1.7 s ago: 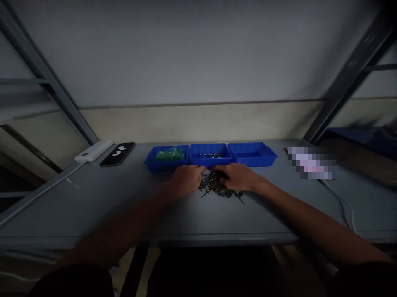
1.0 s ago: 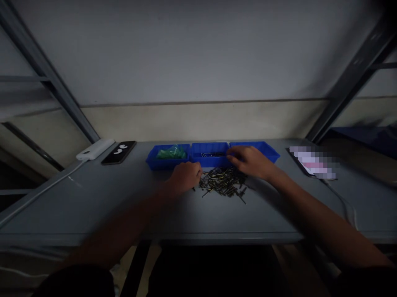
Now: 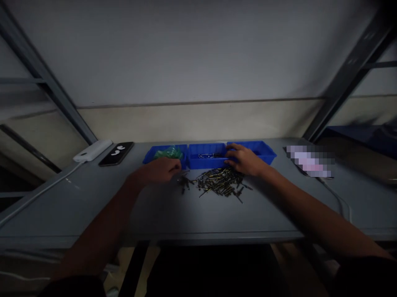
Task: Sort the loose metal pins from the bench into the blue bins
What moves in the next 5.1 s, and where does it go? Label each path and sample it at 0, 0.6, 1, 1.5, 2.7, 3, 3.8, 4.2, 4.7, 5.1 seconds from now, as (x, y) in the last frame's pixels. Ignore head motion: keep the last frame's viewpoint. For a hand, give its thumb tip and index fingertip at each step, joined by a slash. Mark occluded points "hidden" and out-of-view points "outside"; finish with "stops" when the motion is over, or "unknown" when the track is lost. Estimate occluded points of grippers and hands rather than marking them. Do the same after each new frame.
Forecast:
thin metal pin: hidden hidden (205, 174) (206, 171) (214, 157) (232, 143) hidden hidden hidden hidden
left hand: (179, 171)/(180, 174) (201, 175)/(201, 173) (200, 171)/(198, 170) (203, 173)/(203, 168) (201, 164)/(208, 164) (200, 163)/(209, 166) (184, 173)/(187, 173) (179, 177)/(178, 180) (196, 170)/(196, 170) (203, 170)/(203, 168)
right hand: (226, 161)/(224, 159) (212, 176)/(209, 171) (210, 178)/(208, 178) (213, 174)/(210, 175) (221, 163)/(219, 159) (237, 150)/(239, 146) (213, 166)/(212, 161) (211, 170)/(210, 165) (209, 176)/(206, 169) (212, 173)/(209, 171)

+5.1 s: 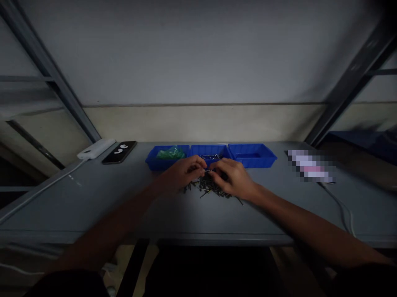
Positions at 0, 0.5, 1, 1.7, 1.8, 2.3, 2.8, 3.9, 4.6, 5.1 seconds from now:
left hand: (204, 171)/(204, 169) (204, 170)/(203, 170) (206, 169)/(204, 171) (206, 173)/(206, 173) (206, 174)/(206, 173) (204, 174)/(205, 172) (202, 169)/(202, 169) (188, 175)/(187, 177) (202, 171)/(203, 171) (202, 170)/(203, 169)
right hand: (213, 174)/(210, 172) (214, 171)/(214, 171) (215, 161)/(218, 170) (213, 164)/(217, 175) (212, 165)/(217, 176) (212, 165)/(217, 175) (214, 169)/(211, 166) (211, 174)/(206, 167) (212, 174)/(208, 173) (212, 174)/(208, 171)

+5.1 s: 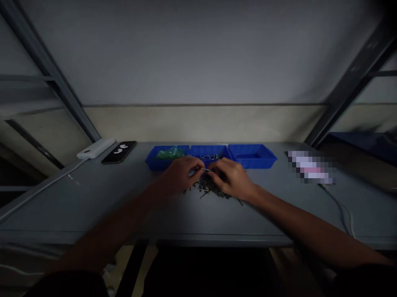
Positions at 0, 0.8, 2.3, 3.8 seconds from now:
left hand: (202, 170)/(203, 169) (202, 170)/(204, 166) (200, 165)/(208, 158) (195, 174)/(193, 176)
right hand: (212, 174)/(209, 171) (214, 172)/(211, 169) (208, 177)/(208, 168) (217, 167)/(215, 166)

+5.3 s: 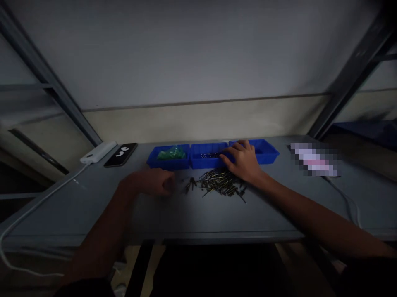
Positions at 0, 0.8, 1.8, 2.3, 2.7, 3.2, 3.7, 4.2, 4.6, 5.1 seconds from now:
thin metal pin: hidden hidden (209, 164) (208, 165) (208, 166) (209, 165) (211, 164) (209, 166) (208, 167) (216, 155)
left hand: (169, 195)/(171, 190) (172, 193)/(172, 196) (208, 160)/(205, 163) (207, 163)/(209, 165) (207, 166)/(208, 164) (208, 165)/(211, 162) (208, 165)/(209, 162) (204, 165)/(206, 166) (202, 164)/(204, 170) (162, 182)/(161, 182)
right hand: (222, 155)/(223, 152) (216, 164)/(214, 161) (214, 170)/(212, 165) (213, 173)/(211, 173) (214, 171)/(212, 170) (214, 170)/(213, 171) (217, 168)/(215, 167) (216, 170)/(211, 165) (216, 170)/(211, 166) (223, 161)/(221, 159)

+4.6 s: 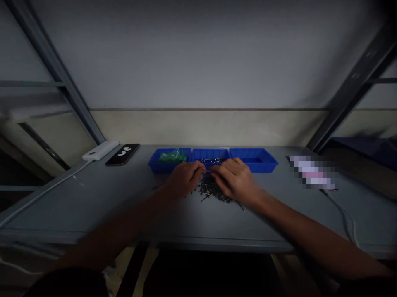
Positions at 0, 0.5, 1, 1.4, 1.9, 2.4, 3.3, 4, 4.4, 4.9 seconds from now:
thin metal pin: (208, 172) (217, 161) hidden hidden hidden hidden hidden hidden hidden hidden
thin metal pin: hidden hidden hidden hidden (207, 174) (206, 173) (253, 143) hidden hidden hidden
left hand: (203, 169)/(204, 175) (162, 184)/(160, 184) (180, 181)/(179, 183) (203, 179)/(204, 181) (203, 176)/(203, 174) (202, 173)/(201, 177) (185, 178)/(186, 178) (191, 181)/(196, 178) (203, 181)/(205, 177) (202, 179)/(200, 177)
right hand: (216, 175)/(211, 171) (223, 168)/(221, 165) (221, 162)/(220, 157) (208, 184)/(208, 182) (213, 176)/(212, 177) (213, 176)/(211, 176) (253, 145)/(251, 145) (232, 157)/(231, 158) (211, 187)/(209, 185) (214, 179)/(212, 182)

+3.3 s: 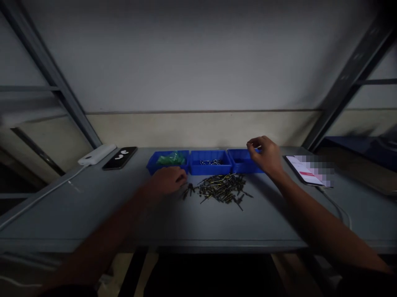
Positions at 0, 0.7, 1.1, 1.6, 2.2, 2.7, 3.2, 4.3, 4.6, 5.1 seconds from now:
thin metal pin: hidden hidden (205, 182) (206, 178) (206, 176) (228, 155) hidden hidden hidden hidden
left hand: (184, 180)/(185, 180) (190, 182)/(195, 180) (202, 182)/(204, 178) (201, 180)/(199, 179) (200, 177)/(199, 182) (186, 183)/(185, 184) (180, 190)/(182, 189) (197, 185)/(199, 184) (199, 185)/(199, 185) (201, 183)/(201, 180)
right hand: (250, 145)/(248, 145) (230, 157)/(229, 159) (210, 188)/(208, 186) (213, 180)/(211, 183) (213, 179)/(211, 179) (230, 158)/(229, 160) (243, 147)/(242, 149) (214, 177)/(212, 177) (210, 187)/(208, 185) (212, 183)/(210, 183)

